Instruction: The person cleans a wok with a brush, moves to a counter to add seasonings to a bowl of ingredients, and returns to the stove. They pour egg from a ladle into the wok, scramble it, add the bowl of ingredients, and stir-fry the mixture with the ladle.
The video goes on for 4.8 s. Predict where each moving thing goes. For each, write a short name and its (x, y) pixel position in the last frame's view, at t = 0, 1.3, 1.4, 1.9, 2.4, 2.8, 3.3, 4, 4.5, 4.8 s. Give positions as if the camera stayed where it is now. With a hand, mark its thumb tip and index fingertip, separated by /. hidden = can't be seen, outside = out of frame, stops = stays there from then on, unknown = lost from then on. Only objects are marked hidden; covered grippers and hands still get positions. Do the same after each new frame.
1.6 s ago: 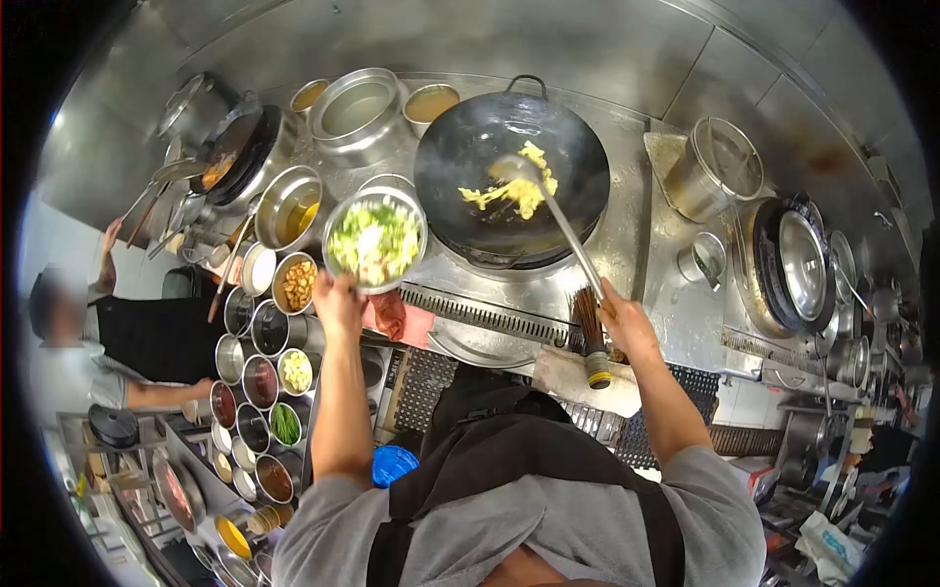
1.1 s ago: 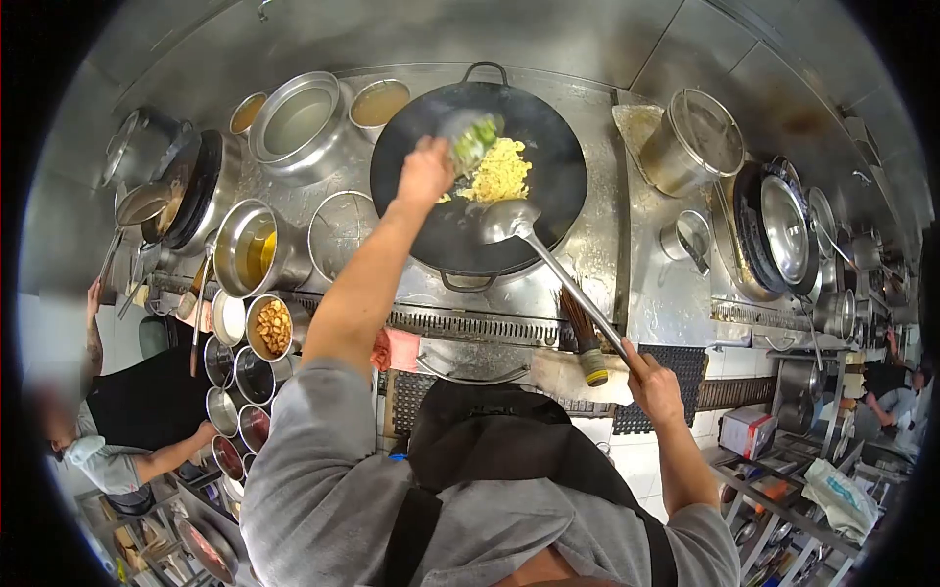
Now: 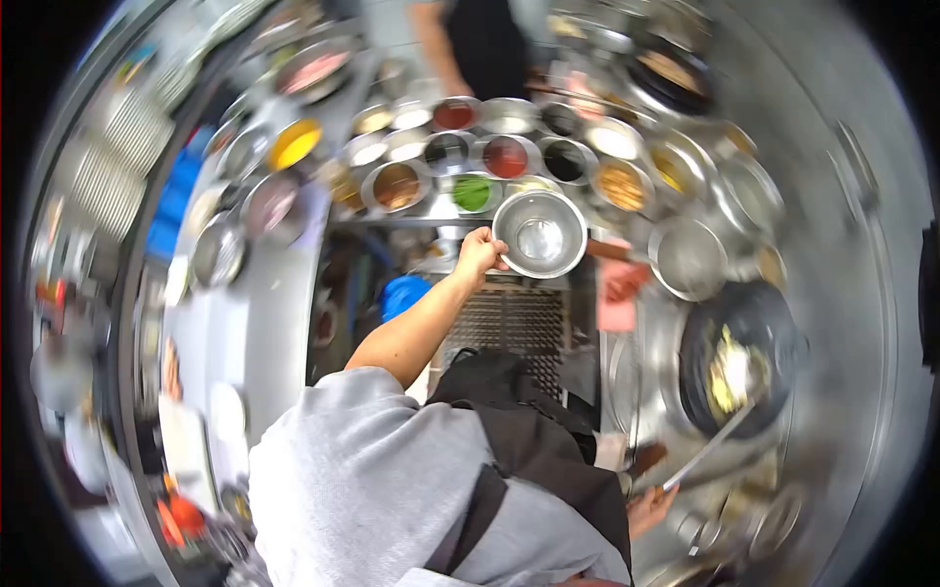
long steel ladle: (720, 433) (742, 433) (731, 422) (772, 397) (749, 421) (733, 386) (710, 444) (738, 425) (741, 432) (746, 442)
dark red cloth: (623, 280) (623, 280) (623, 280) (630, 295) (687, 332) (699, 356) (715, 351) (688, 363) (672, 369) (708, 362)
left hand: (504, 246)/(498, 244) (610, 284)/(611, 272) (615, 284)/(624, 264) (615, 300)/(624, 283) (691, 334)/(690, 334) (702, 364)/(700, 367) (716, 359)/(722, 354) (687, 369)/(692, 372) (671, 373)/(682, 371) (706, 365)/(709, 368)
right hand: (653, 489)/(677, 482) (689, 485)/(699, 478) (687, 474)/(695, 469) (726, 448)/(737, 444) (711, 458)/(718, 457) (688, 456)/(712, 438) (651, 539)/(677, 525) (677, 500)/(698, 488) (675, 506)/(698, 493) (700, 511)/(714, 500)

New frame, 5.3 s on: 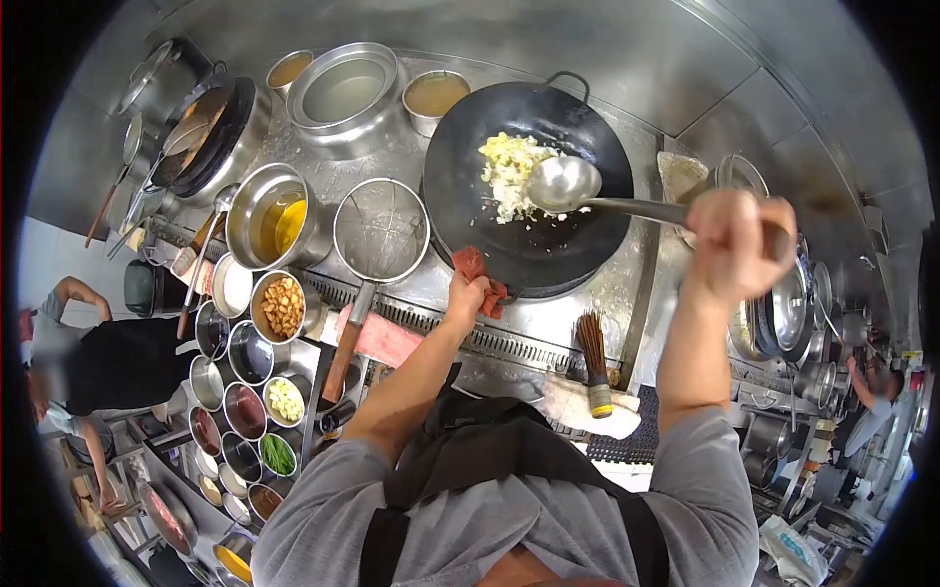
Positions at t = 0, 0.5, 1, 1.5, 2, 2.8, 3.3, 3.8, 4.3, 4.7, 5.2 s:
long steel ladle: (624, 205) (561, 150) (582, 171) (628, 178) (560, 174) (581, 191) (578, 238) (571, 213) (577, 202) (605, 155) (573, 169)
right hand: (741, 199)/(742, 217) (634, 119)/(641, 134) (600, 147)/(611, 160) (714, 149)/(720, 172) (608, 150)/(619, 172) (631, 170)/(642, 183) (688, 227)/(700, 245) (611, 210)/(617, 220) (681, 195)/(686, 215) (681, 123)/(687, 148) (612, 134)/(622, 146)

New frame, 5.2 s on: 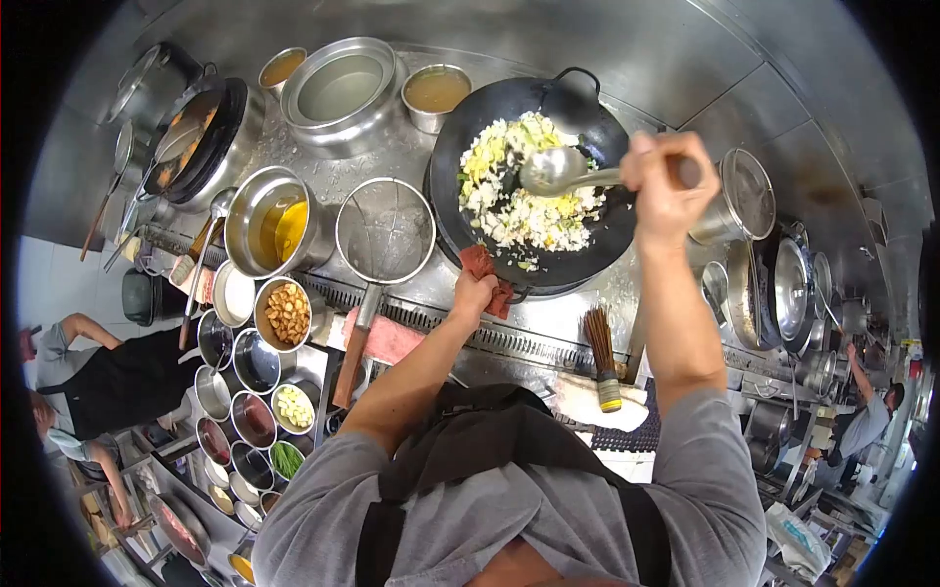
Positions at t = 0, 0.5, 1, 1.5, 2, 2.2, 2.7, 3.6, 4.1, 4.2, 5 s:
black wok: (535, 182) (529, 210) (518, 281) (527, 274) (535, 215) (534, 185) (530, 181) (534, 181) (538, 185) (536, 185) (531, 182)
long steel ladle: (595, 178) (653, 237) (692, 253) (709, 284) (703, 222) (618, 164) (577, 164) (610, 175) (628, 188) (611, 231) (573, 178)
dark red cloth: (486, 277) (477, 306) (464, 400) (478, 391) (483, 303) (488, 282) stops
left hand: (495, 282)/(499, 272) (490, 313)/(492, 294) (477, 402)/(478, 374) (489, 390)/(491, 363) (491, 309)/(493, 298) (498, 287)/(501, 277) (496, 287)/(494, 267) (497, 289)/(502, 272) (498, 285)/(505, 274) (497, 282)/(504, 274) (496, 285)/(497, 268)
right hand: (635, 142)/(645, 155) (769, 77)/(767, 113) (857, 198)/(846, 223) (834, 203)/(832, 228) (843, 201)/(842, 217) (706, 129)/(711, 154) (691, 114)/(693, 139) (699, 160)/(700, 182) (699, 140)/(705, 163) (695, 185)/(704, 207) (705, 140)/(704, 166)

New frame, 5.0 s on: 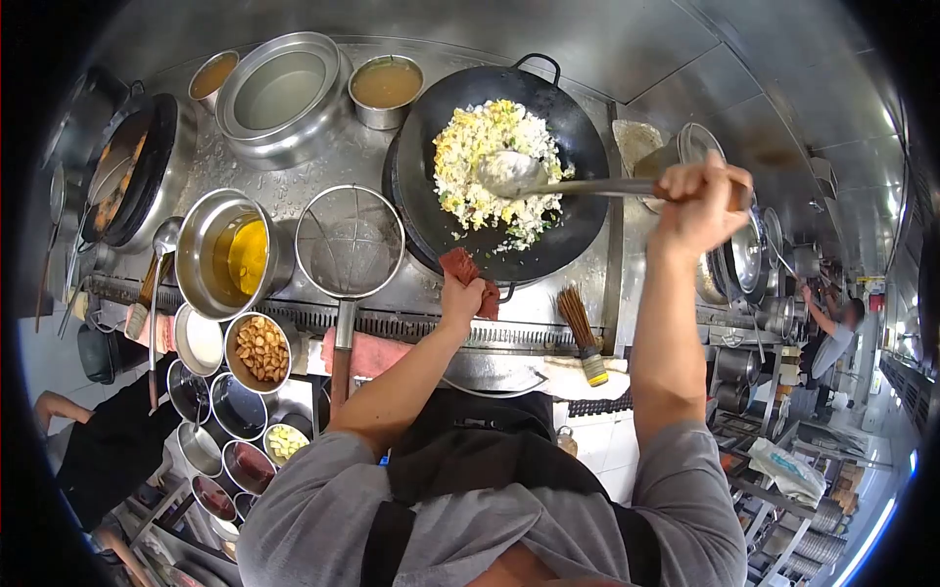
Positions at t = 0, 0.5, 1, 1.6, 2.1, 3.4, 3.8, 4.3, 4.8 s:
black wok: (501, 175) (501, 173) (502, 174) (508, 281) (513, 281) (504, 174) (504, 172) (506, 173) (512, 177)
long steel ladle: (585, 186) (579, 144) (588, 183) (704, 277) (723, 321) (591, 186) (596, 177) (636, 164) (622, 209)
dark red cloth: (470, 279) (470, 280) (467, 279) (468, 409) (475, 409) (467, 278) stops
left hand: (477, 284)/(475, 266) (471, 284)/(469, 268) (468, 279)/(466, 265) (484, 411)/(484, 377) (489, 407)/(481, 376) (479, 285)/(475, 266) (469, 278)/(457, 262) (469, 278)/(460, 263) (475, 280)/(474, 273)
right hand: (715, 155)/(712, 178) (692, 118)/(692, 146) (697, 122)/(697, 144) (826, 218)/(820, 236) (834, 256)/(824, 272) (630, 144)/(636, 162) (696, 111)/(696, 131) (720, 144)/(720, 165) (693, 199)/(694, 215)

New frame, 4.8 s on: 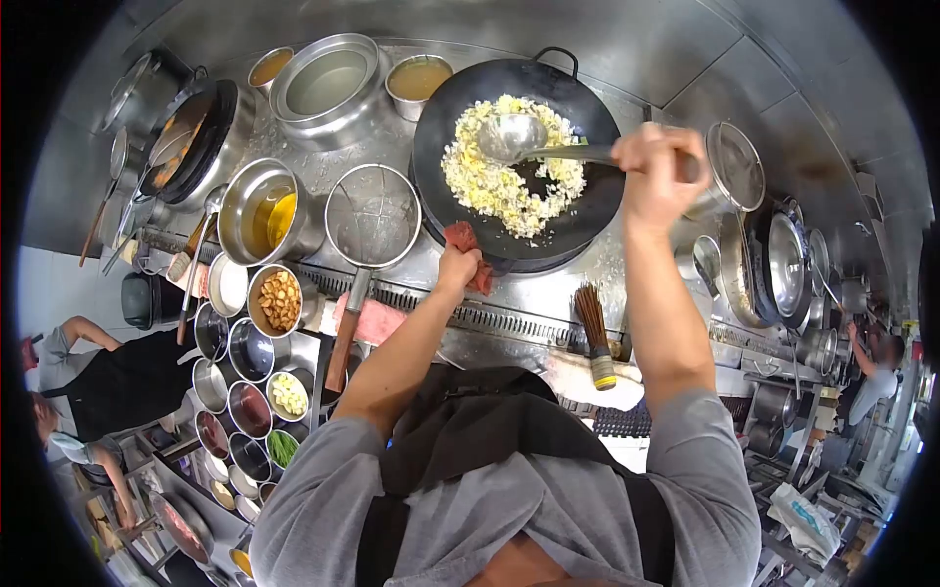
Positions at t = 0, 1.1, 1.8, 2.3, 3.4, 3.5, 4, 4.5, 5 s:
black wok: (519, 160) (518, 160) (517, 159) (515, 162) (508, 231) (517, 197) (515, 193) (503, 210) (497, 226)
long steel ladle: (567, 151) (623, 187) (560, 156) (561, 152) (616, 247) (584, 213) (578, 176) (607, 169) (626, 186)
dark red cloth: (468, 254) (468, 252) (470, 256) (472, 254) (463, 324) (471, 284) (467, 289) (453, 333) (453, 342)
left hand: (477, 256)/(478, 250) (470, 254)/(470, 246) (473, 257)/(474, 250) (480, 263)/(485, 249) (472, 328)/(475, 306) (478, 289)/(482, 276) (476, 293)/(482, 283) (464, 332)/(469, 306) (468, 337)/(474, 308)
right hand: (647, 138)/(651, 156) (699, 160)/(704, 183) (635, 123)/(641, 145) (660, 47)/(670, 74) (714, 104)/(723, 134) (656, 95)/(669, 120) (651, 75)/(660, 99) (703, 84)/(715, 112) (755, 117)/(757, 144)

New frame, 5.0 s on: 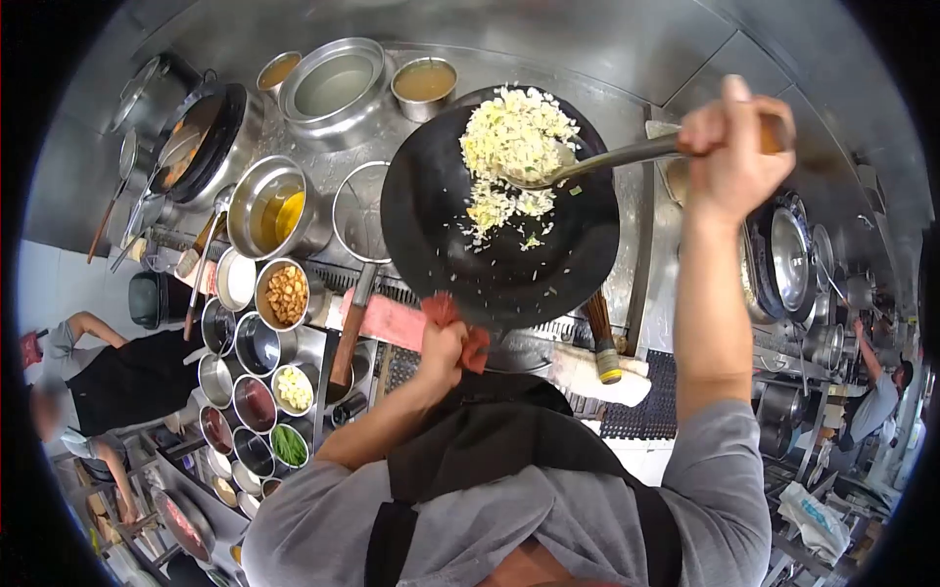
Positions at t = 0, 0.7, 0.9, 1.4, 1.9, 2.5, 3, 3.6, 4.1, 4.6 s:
black wok: (499, 214) (512, 154) (513, 153) (515, 156) (516, 155) (517, 157) (518, 155) (517, 158) (511, 215) (505, 244)
long steel ladle: (615, 157) (545, 111) (559, 125) (537, 147) (557, 125) (541, 127) (543, 142) (564, 146) (610, 162) (653, 190)
dark red cloth: (457, 329) (476, 247) (475, 246) (475, 248) (474, 248) (477, 250) (474, 248) (474, 248) (466, 341) (465, 364)
left hand: (472, 323)/(477, 295) (483, 251)/(482, 235) (483, 251)/(484, 236) (480, 252)/(480, 240) (480, 251)/(480, 238) (477, 251)/(479, 243) (482, 251)/(484, 242) (482, 251)/(488, 245) (474, 345)/(480, 328) (476, 361)/(481, 339)
right hand: (731, 85)/(737, 111) (613, 54)/(622, 72) (639, 22)/(649, 46) (588, 103)/(600, 120) (601, 73)/(608, 91) (580, 76)/(587, 92) (655, 101)/(663, 121) (620, 43)/(635, 70) (732, 68)/(741, 96) (744, 103)/(754, 128)

